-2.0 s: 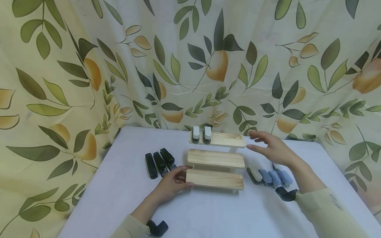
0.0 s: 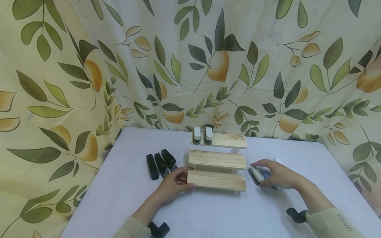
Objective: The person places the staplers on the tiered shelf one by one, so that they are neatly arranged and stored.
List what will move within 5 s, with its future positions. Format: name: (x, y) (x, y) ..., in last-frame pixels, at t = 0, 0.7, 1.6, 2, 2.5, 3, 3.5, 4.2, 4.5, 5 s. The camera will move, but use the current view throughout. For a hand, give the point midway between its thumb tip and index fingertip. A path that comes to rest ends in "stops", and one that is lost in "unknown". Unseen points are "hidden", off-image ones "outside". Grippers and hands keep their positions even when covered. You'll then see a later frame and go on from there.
small white stapler: (257, 175) (256, 175) (256, 173) (257, 168) (257, 162) (257, 157) (258, 152) (254, 146) (252, 144) (249, 143)
right hand: (261, 175) (260, 175) (260, 173) (259, 168) (260, 161) (262, 156) (263, 151) (260, 146) (258, 144) (254, 143)

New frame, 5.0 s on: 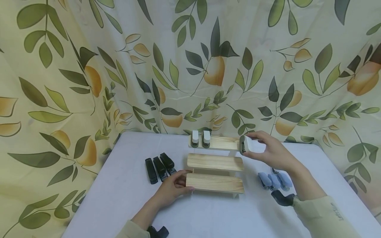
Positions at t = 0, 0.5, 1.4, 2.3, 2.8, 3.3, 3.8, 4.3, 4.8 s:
small white stapler: (245, 145) (242, 144) (231, 139) (222, 137) (220, 138) stops
right hand: (251, 144) (247, 143) (236, 139) (226, 138) (224, 137) stops

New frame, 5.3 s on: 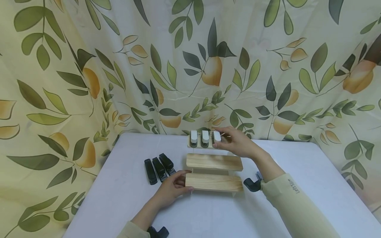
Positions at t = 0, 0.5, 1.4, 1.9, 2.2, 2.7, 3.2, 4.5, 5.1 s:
right hand: (221, 137) (225, 138) (235, 135) (242, 136) (246, 137) (251, 141) (254, 143) (259, 157) (263, 164)

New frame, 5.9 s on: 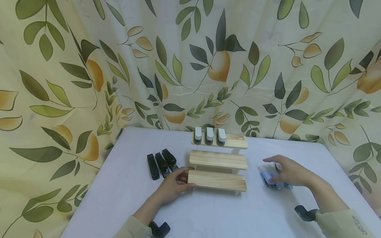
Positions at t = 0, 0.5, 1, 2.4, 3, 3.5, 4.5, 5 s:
small light blue stapler: (267, 178) (267, 178) (267, 178) (267, 177) (268, 177) (266, 177) (265, 168) (264, 163)
right hand: (271, 171) (271, 174) (271, 175) (271, 177) (270, 177) (270, 177) (267, 167) (267, 162)

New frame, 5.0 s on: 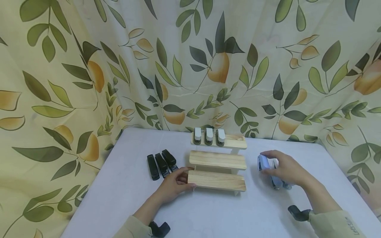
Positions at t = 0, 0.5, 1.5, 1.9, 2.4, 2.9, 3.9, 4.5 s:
small light blue stapler: (263, 163) (262, 158) (255, 146) (250, 143) (246, 140) (239, 139) (236, 138) (235, 138)
right hand: (266, 163) (265, 158) (260, 146) (255, 143) (250, 139) (245, 138) (240, 136) (240, 137)

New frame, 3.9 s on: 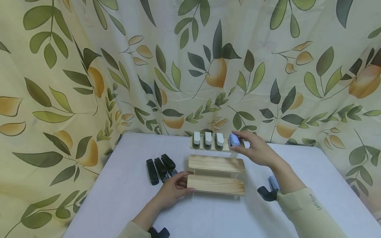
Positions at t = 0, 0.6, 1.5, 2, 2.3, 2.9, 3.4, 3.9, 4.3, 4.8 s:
right hand: (238, 140) (238, 140) (238, 139) (237, 140) (239, 140) (244, 140) (247, 142) (251, 144) (253, 145) (256, 147)

